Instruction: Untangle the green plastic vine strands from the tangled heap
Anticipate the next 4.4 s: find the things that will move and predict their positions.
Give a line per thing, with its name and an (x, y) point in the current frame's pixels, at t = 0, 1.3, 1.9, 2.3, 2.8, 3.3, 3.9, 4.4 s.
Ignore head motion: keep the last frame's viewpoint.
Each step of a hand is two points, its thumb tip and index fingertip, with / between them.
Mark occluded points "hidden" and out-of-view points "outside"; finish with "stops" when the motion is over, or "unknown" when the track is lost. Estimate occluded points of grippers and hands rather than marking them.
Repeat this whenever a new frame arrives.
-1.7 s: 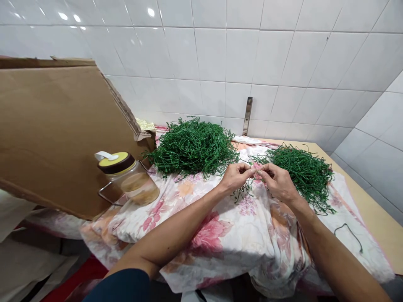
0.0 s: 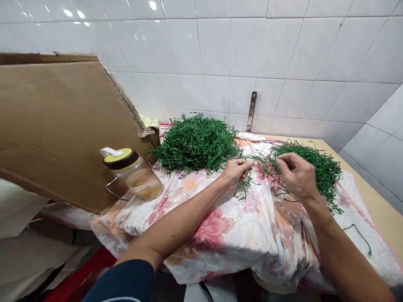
small tangle of green plastic vine strands: (244, 181) (250, 187) (252, 183) (251, 183) (251, 184) (249, 187) stops
left hand: (257, 162)/(250, 170) (265, 170)/(261, 177) (261, 171)/(260, 167) (263, 171)/(260, 170) (264, 170)/(262, 171) (263, 167)/(255, 173) (262, 170)/(253, 173) (263, 171)/(255, 176)
right hand: (277, 162)/(276, 162) (267, 172)/(263, 172) (313, 156)/(314, 153) (264, 173)/(260, 169) (262, 174)/(260, 175) stops

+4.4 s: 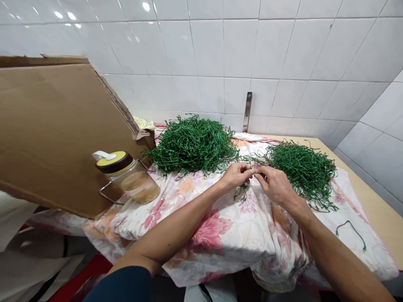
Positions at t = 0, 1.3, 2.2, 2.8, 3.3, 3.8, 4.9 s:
small tangle of green plastic vine strands: (242, 187) (244, 173) (254, 175) (255, 173) (257, 173) (256, 176) (256, 180)
left hand: (260, 170)/(251, 176) (245, 158)/(250, 155) (255, 175)/(259, 164) (256, 166)/(255, 170) (261, 174)/(253, 175) (261, 175)/(253, 176) (255, 173)/(255, 175)
right hand: (257, 175)/(255, 176) (292, 159)/(291, 154) (256, 174)/(254, 173) (262, 170)/(260, 172) (261, 169)/(260, 172) (260, 170)/(260, 173) (257, 173)/(263, 182)

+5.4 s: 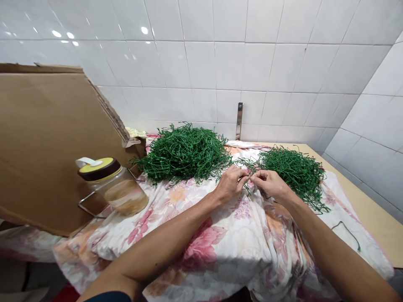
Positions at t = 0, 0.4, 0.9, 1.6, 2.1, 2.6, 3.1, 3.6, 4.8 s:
small tangle of green plastic vine strands: (248, 184) (249, 183) (252, 186) (249, 184) (249, 184) (241, 176) (252, 182) stops
left hand: (248, 178)/(248, 179) (247, 178)/(248, 179) (255, 181)/(249, 184) (248, 181)/(250, 183) (247, 180)/(248, 184) (243, 172)/(238, 176) (254, 178)/(248, 181) (253, 176)/(248, 180) (249, 179)/(245, 182)
right hand: (248, 177)/(256, 185) (248, 176)/(253, 183) (253, 179)/(256, 183) (250, 178)/(259, 186) (250, 181)/(256, 186) (265, 165)/(267, 168) (267, 165)/(264, 164) (252, 176)/(252, 179) (253, 182)/(250, 183)

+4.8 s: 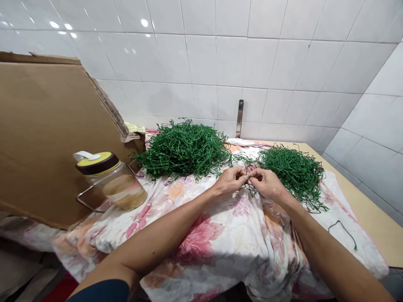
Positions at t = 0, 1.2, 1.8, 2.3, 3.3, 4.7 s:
right hand: (252, 180)/(249, 181) (252, 180)/(250, 178) (249, 178)/(251, 177) (250, 178)/(249, 178) (291, 158)/(288, 155) (251, 177)/(253, 181)

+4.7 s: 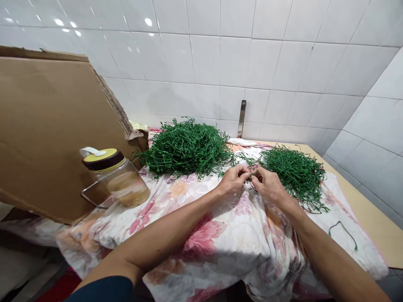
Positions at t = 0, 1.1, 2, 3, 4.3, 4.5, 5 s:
small tangle of green plastic vine strands: (249, 178) (249, 182) (250, 180) (246, 184) (247, 172) (243, 171) (249, 179)
left hand: (253, 174)/(249, 177) (247, 180)/(248, 180) (254, 173)/(249, 174) (254, 176)/(246, 177) (250, 166)/(243, 168) (248, 163)/(243, 167) (254, 170)/(248, 173)
right hand: (253, 177)/(255, 180) (252, 179)/(250, 180) (247, 177)/(253, 178) (253, 176)/(255, 183) (264, 166)/(263, 165) (278, 166)/(276, 157) (249, 176)/(250, 177)

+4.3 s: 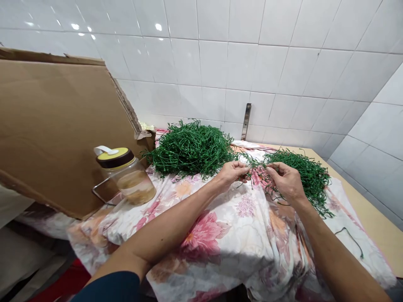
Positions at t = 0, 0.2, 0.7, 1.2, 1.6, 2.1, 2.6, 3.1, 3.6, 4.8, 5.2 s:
left hand: (254, 168)/(248, 171) (253, 166)/(247, 169) (259, 173)/(253, 175) (260, 179)/(258, 175) (259, 173)/(258, 174) (251, 164)/(246, 170) (256, 168)/(251, 173) (258, 171)/(252, 178) (255, 168)/(250, 173) (252, 164)/(246, 169) (250, 163)/(245, 168)
right hand: (268, 169)/(268, 168) (282, 170)/(280, 160) (254, 178)/(254, 179) (262, 169)/(264, 174) (259, 171)/(263, 177) (260, 170)/(262, 173) (261, 173)/(261, 167) (258, 175)/(258, 178) (255, 175)/(257, 178) (252, 179)/(258, 181) (273, 163)/(276, 166)

